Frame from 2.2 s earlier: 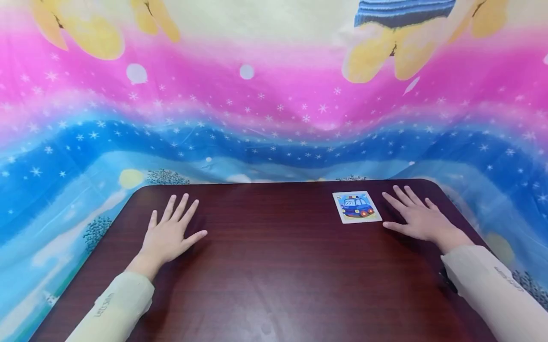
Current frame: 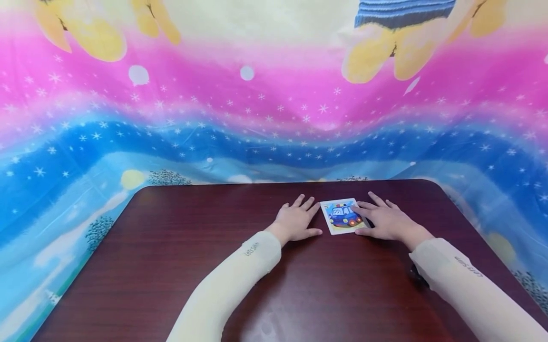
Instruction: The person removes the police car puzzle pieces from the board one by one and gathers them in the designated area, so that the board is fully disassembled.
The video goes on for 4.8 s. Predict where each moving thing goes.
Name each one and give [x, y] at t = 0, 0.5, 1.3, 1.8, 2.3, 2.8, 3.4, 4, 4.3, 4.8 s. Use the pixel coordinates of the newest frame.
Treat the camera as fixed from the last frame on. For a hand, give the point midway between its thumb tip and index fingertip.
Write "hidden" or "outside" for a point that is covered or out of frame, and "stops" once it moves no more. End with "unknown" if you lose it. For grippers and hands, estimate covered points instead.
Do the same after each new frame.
police car puzzle board: [344, 217] [335, 221] [322, 230] [313, 239] [305, 247] [299, 259] [294, 272] [292, 276] stops
right hand: [356, 220] [346, 225] [335, 234] [328, 242] [321, 251] [317, 264] [312, 276] [311, 282] [311, 280] [298, 266]

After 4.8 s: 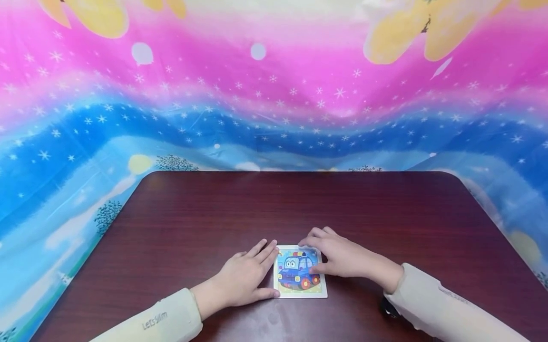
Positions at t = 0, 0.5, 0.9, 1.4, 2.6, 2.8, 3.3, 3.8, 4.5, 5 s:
right hand: [306, 260] [293, 261] [289, 261] [289, 262] [289, 260] [289, 260] [292, 254] [289, 258] [288, 254] [295, 251]

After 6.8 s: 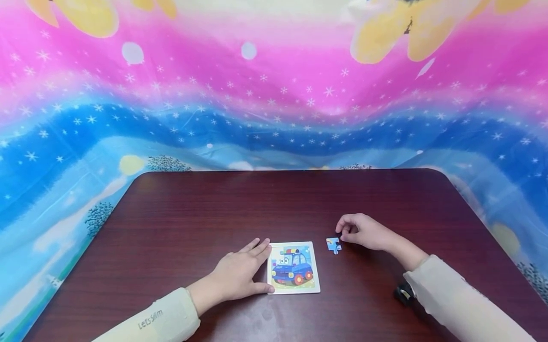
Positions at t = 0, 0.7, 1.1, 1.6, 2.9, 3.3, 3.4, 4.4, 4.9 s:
puzzle piece with siren lights: [291, 252] [291, 252] [289, 251] [289, 250] [289, 250] [290, 248] [291, 247] [314, 236] [334, 233]
right hand: [343, 236] [310, 239] [290, 249] [288, 258] [290, 251] [291, 249] [291, 248] [314, 232] [335, 230]

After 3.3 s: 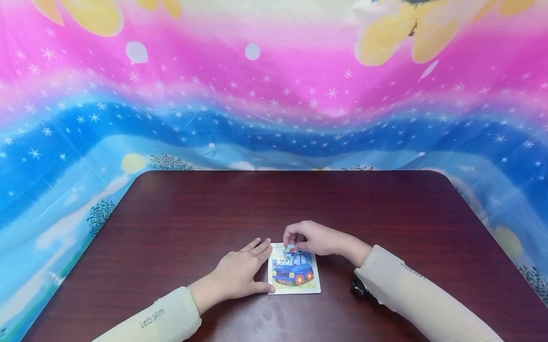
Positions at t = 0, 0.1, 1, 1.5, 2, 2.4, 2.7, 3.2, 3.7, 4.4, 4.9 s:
puzzle piece with siren lights: [291, 249] [292, 247] [315, 237] [336, 234] [352, 236] [356, 244] [356, 244] stops
right hand: [293, 249] [293, 249] [316, 233] [336, 231] [353, 232] [355, 240] [354, 241] [354, 237] [339, 237] [305, 253] [305, 260]

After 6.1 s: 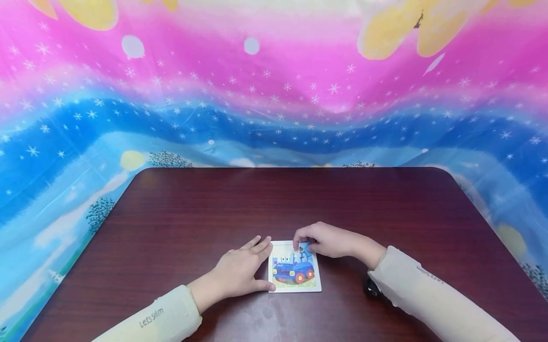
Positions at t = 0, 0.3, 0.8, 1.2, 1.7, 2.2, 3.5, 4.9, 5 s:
sky blue corner puzzle piece: [305, 249] [306, 246] [318, 242] [334, 237] [355, 238] [372, 238] [379, 244] stops
right hand: [304, 251] [304, 249] [316, 241] [332, 235] [352, 235] [371, 234] [378, 239] [344, 239] [336, 240]

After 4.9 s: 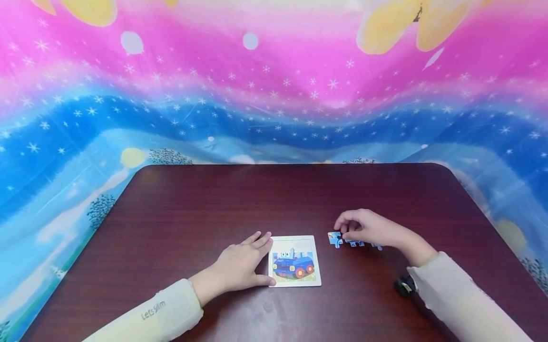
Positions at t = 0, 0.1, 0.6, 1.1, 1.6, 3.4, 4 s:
right hand: [343, 235] [335, 236] [301, 247] [289, 255] [290, 258] [287, 259] [294, 255]

